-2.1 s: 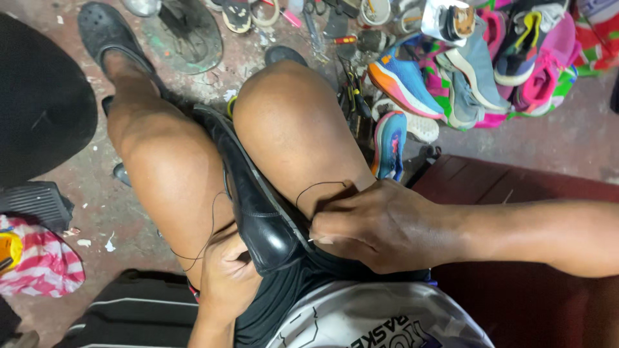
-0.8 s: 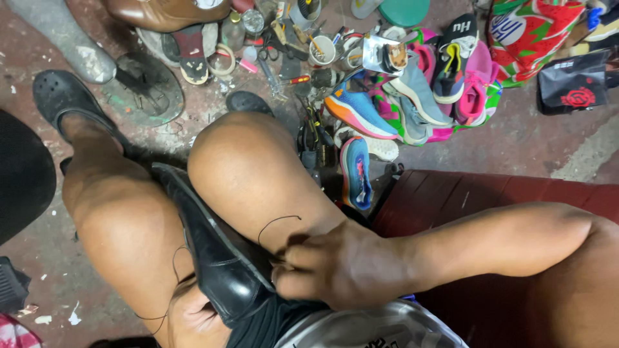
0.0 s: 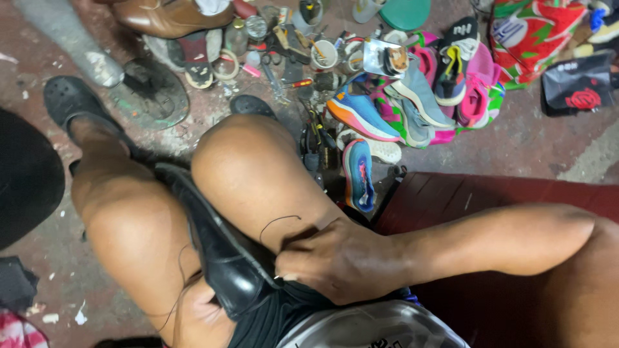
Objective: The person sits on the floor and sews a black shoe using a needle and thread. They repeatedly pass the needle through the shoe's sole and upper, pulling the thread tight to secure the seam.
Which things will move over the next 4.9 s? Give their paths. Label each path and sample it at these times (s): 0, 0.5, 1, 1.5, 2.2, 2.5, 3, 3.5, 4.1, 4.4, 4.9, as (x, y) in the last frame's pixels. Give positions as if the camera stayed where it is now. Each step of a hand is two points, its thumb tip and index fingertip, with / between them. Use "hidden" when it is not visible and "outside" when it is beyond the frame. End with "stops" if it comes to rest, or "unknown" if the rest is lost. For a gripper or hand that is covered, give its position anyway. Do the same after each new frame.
black leather dress shoe: (218, 246) (218, 244) (218, 249) (221, 248) (218, 245) (215, 247) (213, 249) (228, 230) (271, 206) (285, 207) (305, 212)
black thread: (270, 224) (271, 222) (272, 226) (274, 224) (272, 224) (271, 224) (270, 224) (278, 210) hidden hidden hidden
left hand: (254, 280)/(254, 271) (254, 282)/(252, 271) (250, 282)/(248, 272) (252, 287)/(250, 279) (255, 286)/(252, 280) (250, 287)/(247, 279) (251, 286)/(248, 277) (255, 272)/(255, 266) (110, 335)/(127, 326) outside/(75, 342) (209, 302)/(203, 301)
right hand: (303, 282)/(290, 278) (303, 278)/(293, 274) (300, 288)/(290, 281) (287, 279)/(287, 277) (291, 282)/(292, 279) (301, 294)/(294, 286) (297, 299)/(285, 291) (302, 269)/(295, 266) (354, 173)/(351, 176) (378, 161)/(371, 164) (393, 152)/(383, 157)

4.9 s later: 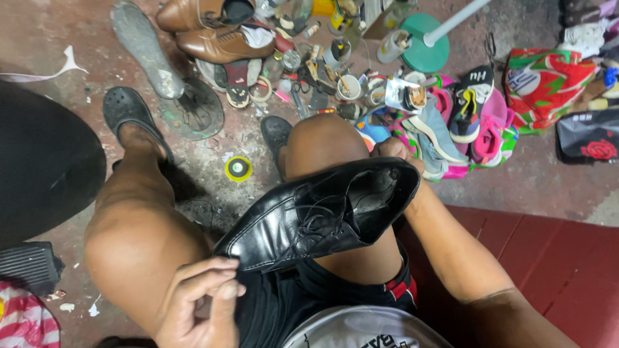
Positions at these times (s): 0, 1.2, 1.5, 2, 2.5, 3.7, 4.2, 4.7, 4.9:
black leather dress shoe: (317, 217) (295, 216) (284, 214) (266, 210) (266, 214) (268, 217) (257, 217) stops
sewing awl needle: hidden hidden hidden hidden (356, 195) (359, 197) (321, 225) (314, 226) (315, 226)
black thread: hidden hidden hidden (314, 197) (318, 195) (247, 280) (298, 204) (292, 206) (292, 207)
left hand: (228, 276)/(223, 274) (331, 310)/(310, 283) (396, 275)/(353, 228) (320, 251)/(304, 235) (284, 260)/(278, 250) (209, 307)/(225, 305) (261, 246)/(276, 253) (263, 252)/(278, 247) (251, 256)/(270, 245)
right hand: (401, 166)/(392, 172) (384, 164)/(375, 172) (371, 184)/(366, 187) (337, 223)/(333, 221) (343, 212)/(340, 209) (348, 214)/(343, 209) (330, 221)/(322, 220) stops

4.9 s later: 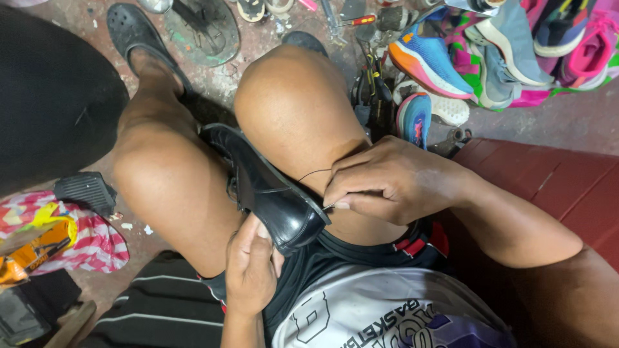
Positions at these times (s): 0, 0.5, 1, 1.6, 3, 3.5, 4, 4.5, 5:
black leather dress shoe: (268, 190) (290, 180) (292, 185) (291, 186) (276, 208) (276, 216) (279, 216) (281, 208) (281, 208)
sewing awl needle: (330, 208) (398, 169) (398, 175) (389, 183) (316, 212) (320, 221) (336, 198) (341, 217) (317, 220)
black thread: (309, 174) (218, 245) (353, 168) (347, 168) (303, 180) (303, 184) (310, 199) (313, 197) (301, 186)
left hand: (263, 228)/(284, 215) (184, 273)/(196, 281) (314, 229)/(311, 218) (280, 231)/(293, 235) (287, 231)/(290, 240) (289, 238)/(289, 249) (279, 240)/(279, 225) (332, 240)/(314, 228) (260, 246)/(248, 237)
right hand: (346, 204)/(335, 202) (382, 182)/(373, 179) (382, 184)/(377, 183) (372, 193)/(363, 190) (349, 219)/(323, 206) (330, 234)/(334, 210) (366, 195)/(378, 180) (352, 224)/(375, 200) (324, 229)/(309, 211)

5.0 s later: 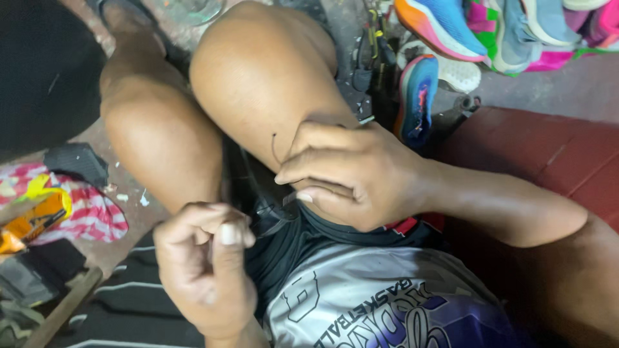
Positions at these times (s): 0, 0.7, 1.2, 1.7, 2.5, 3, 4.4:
black leather dress shoe: (256, 189) (256, 189) (256, 189) (256, 189) (256, 189) (248, 185) (228, 164)
sewing awl needle: (294, 197) (317, 209) (285, 227) (294, 222) (309, 215) (326, 190) (314, 191)
black thread: (277, 159) (295, 205) (290, 229) (308, 159) (301, 127) (312, 105) (212, 189)
left hand: (234, 225)/(220, 215) (264, 233)/(249, 198) (319, 242)/(245, 180) (320, 243)/(245, 177) (258, 235)/(237, 208) (269, 214)/(250, 185) (155, 234)/(156, 246)
right hand: (302, 208)/(284, 188) (330, 237)/(335, 239) (306, 210)/(298, 198) unknown

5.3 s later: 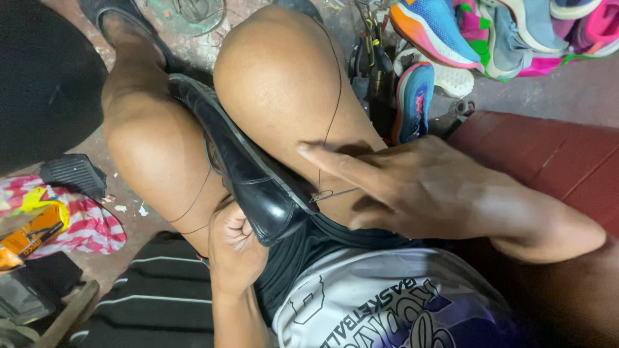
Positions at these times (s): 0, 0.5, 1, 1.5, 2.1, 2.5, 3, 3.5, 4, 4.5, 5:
black leather dress shoe: (246, 166) (243, 165) (244, 170) (245, 171) (238, 169) (240, 167) (231, 164) (227, 159) (235, 164) (231, 154) (228, 148)
sewing awl needle: (339, 193) (313, 197) (376, 160) (338, 187) (351, 188) (361, 141) (268, 256) (275, 248) (312, 218) (307, 214) (310, 220)
black thread: (327, 135) (335, 134) (340, 188) (336, 134) (333, 124) (315, 186) (325, 138) stops
left hand: (278, 211)/(276, 218) (267, 216)/(260, 213) (278, 220)/(279, 215) (279, 216)/(262, 233) (263, 234)/(265, 209) (241, 266)/(245, 217) (239, 272)/(244, 222) (254, 265)/(253, 217) (307, 250)/(288, 211) (312, 241)/(299, 212) (313, 245)/(298, 225)
right hand: (350, 230)/(307, 144) (315, 219)/(331, 199) (362, 171)/(378, 193) (324, 200)/(347, 208) (344, 162)/(336, 194) (370, 150)/(361, 136) (316, 256)/(277, 244) (325, 247)/(286, 235) (352, 218)/(317, 209) (337, 220)/(312, 210) (340, 223)/(314, 215)

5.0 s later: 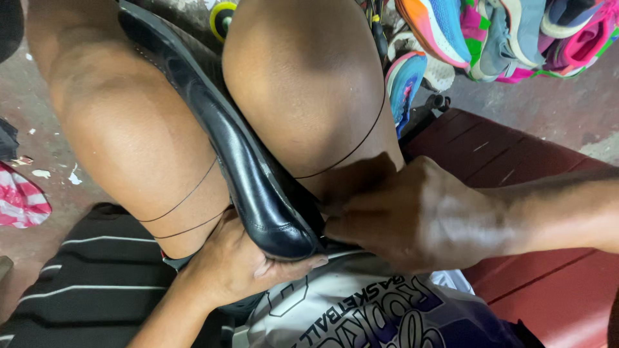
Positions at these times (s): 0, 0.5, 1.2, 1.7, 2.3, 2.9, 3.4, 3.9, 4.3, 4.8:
black leather dress shoe: (230, 140) (228, 137) (235, 140) (240, 154) (234, 150) (230, 146) (228, 144) (226, 153) (228, 159) (239, 155)
sewing awl needle: (324, 236) (321, 236) (321, 237) (339, 236) (334, 231) (334, 228) (332, 221) (335, 234) stops
black thread: (356, 148) (356, 148) (356, 148) (355, 140) (348, 134) (351, 137) (344, 128) (349, 132) (350, 135) (351, 138)
left hand: (321, 261)/(305, 237) (319, 261)/(303, 236) (321, 259)/(299, 229) (280, 256)/(292, 241) (285, 221)/(288, 234) (285, 220)/(288, 222) (291, 225)/(282, 216) (296, 235)/(288, 226) stops
right hand: (357, 241)/(330, 231) (335, 238)/(336, 236) (338, 238)/(341, 234) (354, 241)/(348, 238) (359, 237)/(348, 229) (359, 225)/(342, 219) (365, 224)/(345, 217) (361, 236)/(355, 235) (355, 237)/(349, 238) (350, 233)/(351, 230)

